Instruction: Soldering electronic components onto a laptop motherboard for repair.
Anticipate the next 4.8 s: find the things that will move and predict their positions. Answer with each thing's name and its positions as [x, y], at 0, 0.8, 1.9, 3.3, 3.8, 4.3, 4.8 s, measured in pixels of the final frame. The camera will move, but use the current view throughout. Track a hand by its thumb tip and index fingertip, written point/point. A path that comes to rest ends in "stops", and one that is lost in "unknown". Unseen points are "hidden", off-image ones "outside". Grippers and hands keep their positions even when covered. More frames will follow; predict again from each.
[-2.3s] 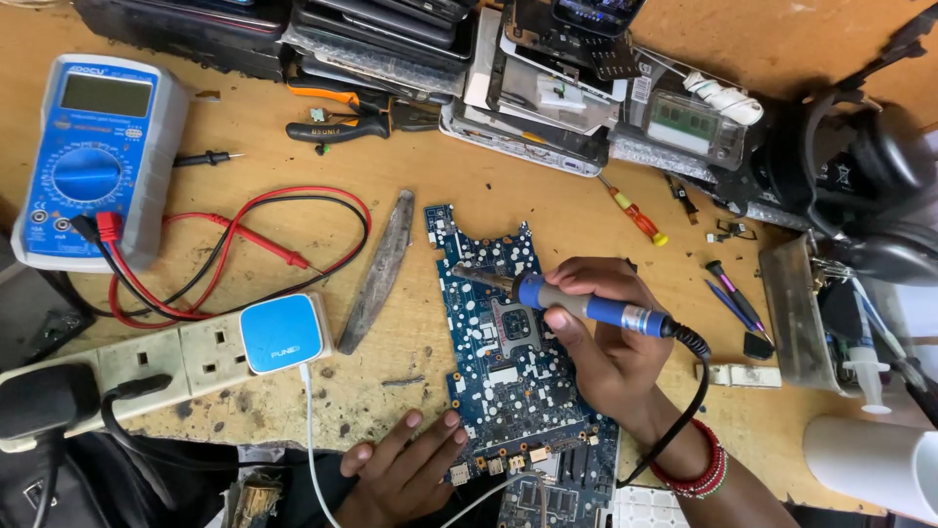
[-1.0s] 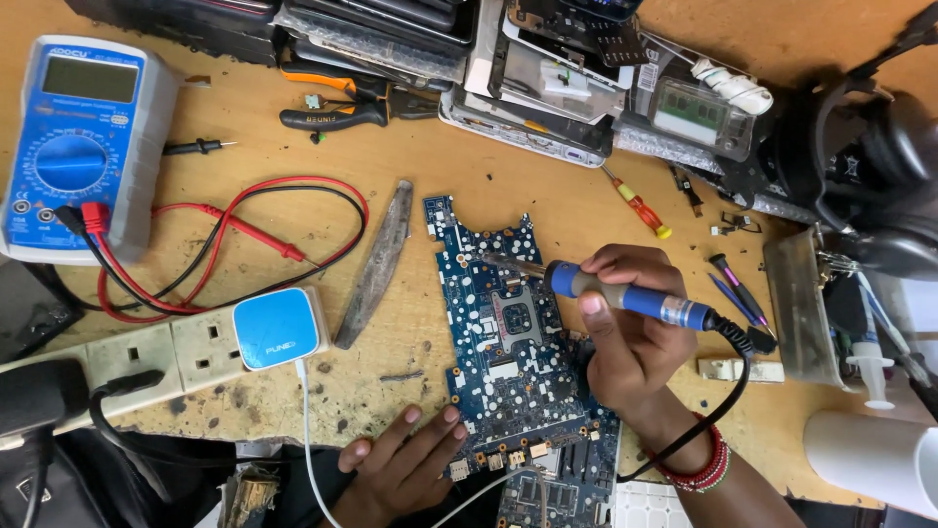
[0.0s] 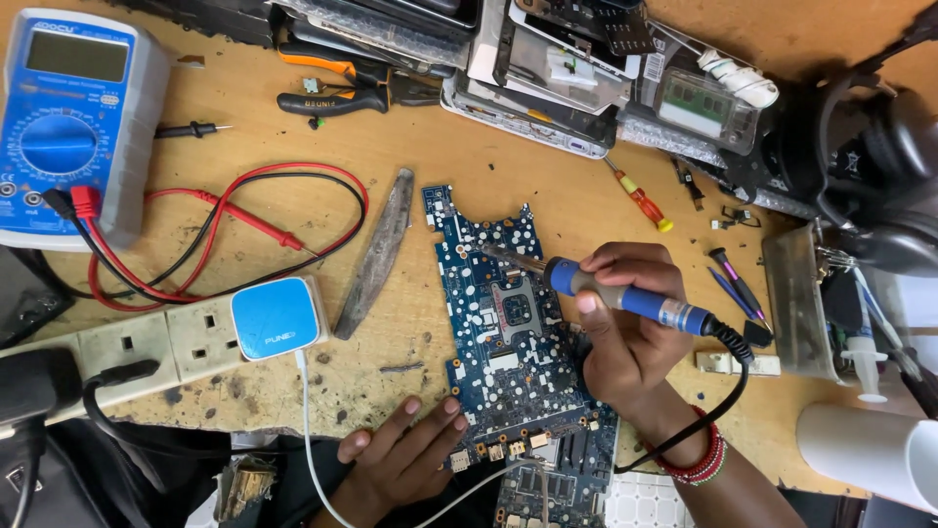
blue and grey soldering iron: [592, 286] [593, 286] [595, 293] [596, 319] [600, 306] [587, 292] [586, 287]
right hand: [586, 290]/[604, 281] [588, 293]/[606, 281] [584, 295]/[604, 285] [578, 297]/[596, 320] [587, 299]/[609, 308] [575, 300]/[599, 283] [582, 291]/[595, 274]

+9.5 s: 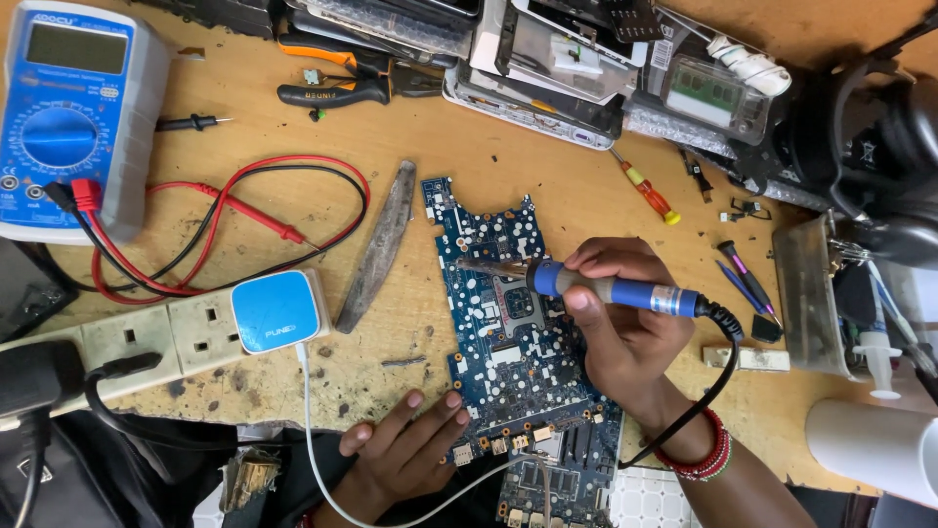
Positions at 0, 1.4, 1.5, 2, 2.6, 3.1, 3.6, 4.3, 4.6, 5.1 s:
blue and grey soldering iron: [577, 282] [576, 283] [576, 283] [575, 283] [577, 285] [581, 286] [623, 299] [612, 274] [565, 290] [714, 290]
blue laptop motherboard: [506, 326] [506, 326] [506, 326] [506, 326] [506, 326] [506, 326] [506, 326] [512, 339] [518, 333] [585, 322]
left hand: [448, 449]/[463, 413] [448, 447]/[465, 412] [449, 447]/[465, 412] [448, 448]/[464, 411] [448, 447]/[465, 413] [447, 446]/[465, 413] [434, 437]/[457, 418] [452, 504]/[432, 430] [490, 474]/[464, 438] [635, 503]/[610, 459]
right hand: [574, 291]/[589, 273] [574, 291]/[588, 277] [574, 291]/[588, 277] [574, 292]/[590, 274] [576, 293]/[590, 275] [577, 295]/[593, 277] [611, 313]/[633, 291] [682, 304]/[590, 289] [525, 349]/[541, 312] [655, 347]/[694, 314]

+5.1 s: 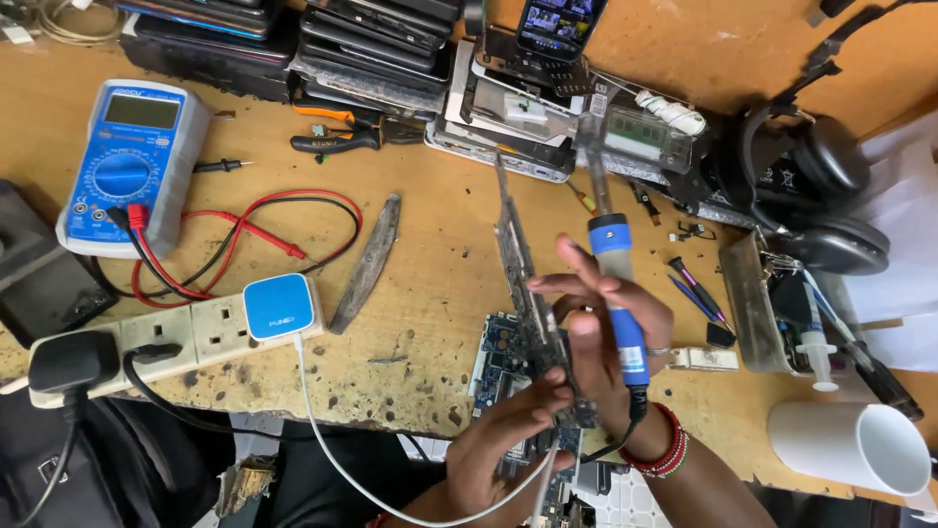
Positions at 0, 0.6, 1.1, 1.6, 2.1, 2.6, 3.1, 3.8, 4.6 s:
blue and grey soldering iron: [616, 267] [632, 259] [631, 260] [588, 245] [580, 256] [614, 266] [633, 259] [639, 266] [624, 237]
blue laptop motherboard: [532, 311] [533, 300] [518, 290] [466, 276] [455, 284] [452, 303] [457, 302] [456, 303] [460, 334]
left hand: [577, 463]/[545, 412] [569, 428]/[584, 395] [575, 432]/[555, 350] [482, 388]/[544, 385] [437, 361]/[369, 290] [431, 379]/[385, 314] [432, 373]/[412, 319] [430, 387]/[392, 329] [450, 388]/[401, 307]
right hand: [580, 320]/[599, 284] [612, 303]/[619, 278] [600, 313]/[623, 283] [526, 307]/[566, 270] [526, 314]/[558, 289] [616, 266]/[631, 297] [638, 293]/[679, 278] [646, 301]/[684, 287] [632, 251]/[660, 240]

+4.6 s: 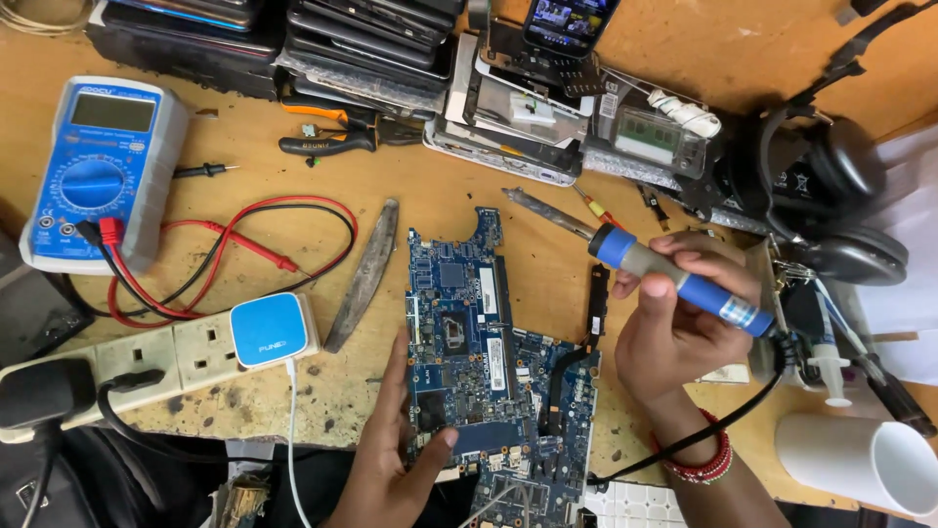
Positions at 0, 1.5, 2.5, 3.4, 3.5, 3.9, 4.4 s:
blue and grey soldering iron: [646, 264] [591, 258] [582, 265] stops
right hand: [657, 282]/[684, 266] [601, 276]/[633, 261] [601, 267]/[628, 250] [601, 262]/[620, 250] stops

